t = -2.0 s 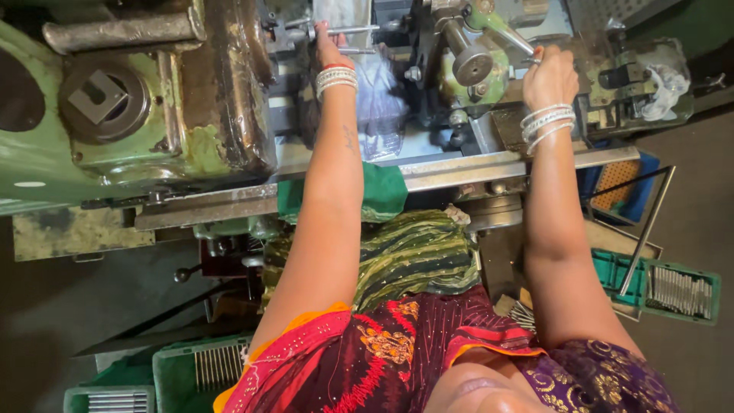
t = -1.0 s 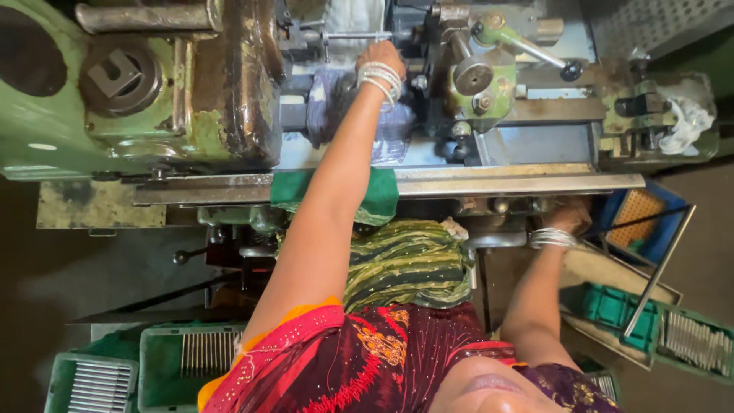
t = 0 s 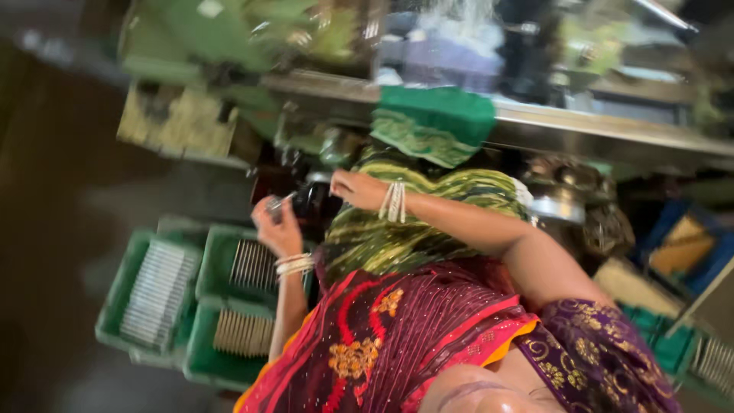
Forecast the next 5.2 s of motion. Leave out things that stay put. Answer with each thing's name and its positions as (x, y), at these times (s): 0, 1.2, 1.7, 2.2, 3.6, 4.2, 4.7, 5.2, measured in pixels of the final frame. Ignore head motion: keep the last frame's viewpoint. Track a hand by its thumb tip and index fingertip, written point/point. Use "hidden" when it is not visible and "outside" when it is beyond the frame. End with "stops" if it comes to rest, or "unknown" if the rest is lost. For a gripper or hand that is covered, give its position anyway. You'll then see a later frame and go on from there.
steel rod: (279, 204) (308, 223) (293, 282) hidden hidden hidden hidden hidden
steel rod: hidden hidden hidden (297, 369) (324, 187) (348, 191) (369, 184) (304, 176)
small metal drive clamp: (333, 184) (338, 163) hidden hidden (346, 163) (355, 155) (367, 182) (304, 173)
left hand: (285, 198)/(271, 198) (312, 222)/(307, 216) (287, 279)/(292, 268) (300, 373)/(300, 371) (329, 193)/(323, 172) (353, 161)/(351, 146) (379, 173)/(363, 181) (325, 157)/(302, 177)
right hand: (332, 189)/(333, 187) (344, 162)/(339, 163) (375, 174)/(378, 178) (379, 174)/(383, 180) (360, 164)/(359, 176) (379, 150)/(377, 163) (378, 175)/(376, 200) (443, 174)/(444, 178)

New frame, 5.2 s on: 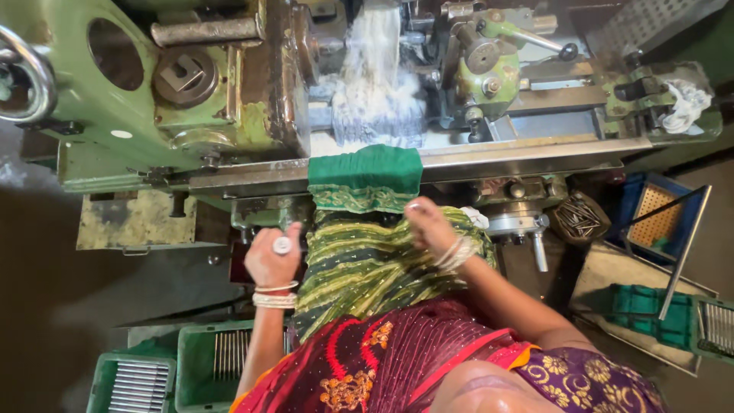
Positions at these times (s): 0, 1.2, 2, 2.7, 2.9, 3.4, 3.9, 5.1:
steel rod: hidden hidden (390, 43) (385, 44) (385, 44) (387, 43) hidden (388, 62)
steel rod: (282, 245) (382, 48) (390, 56) (389, 56) (389, 56) (393, 55) (393, 61) (384, 46)
small metal drive clamp: (282, 243) (357, 17) (361, 39) (359, 39) (359, 39) (362, 37) (359, 49) (348, 46)
left hand: (298, 224)/(281, 247) outside/(376, 6) (363, 17)/(370, 30) (361, 20)/(370, 33) (361, 19)/(370, 33) (368, 13)/(376, 25) (360, 23)/(369, 32) (348, 20)/(361, 21)
right hand: (408, 210)/(411, 214) (578, 21)/(574, 14) (562, 33)/(562, 36) (564, 36)/(561, 36) (564, 36)/(561, 37) (562, 40)/(559, 40) (559, 43)/(562, 43) (557, 65)/(556, 52)

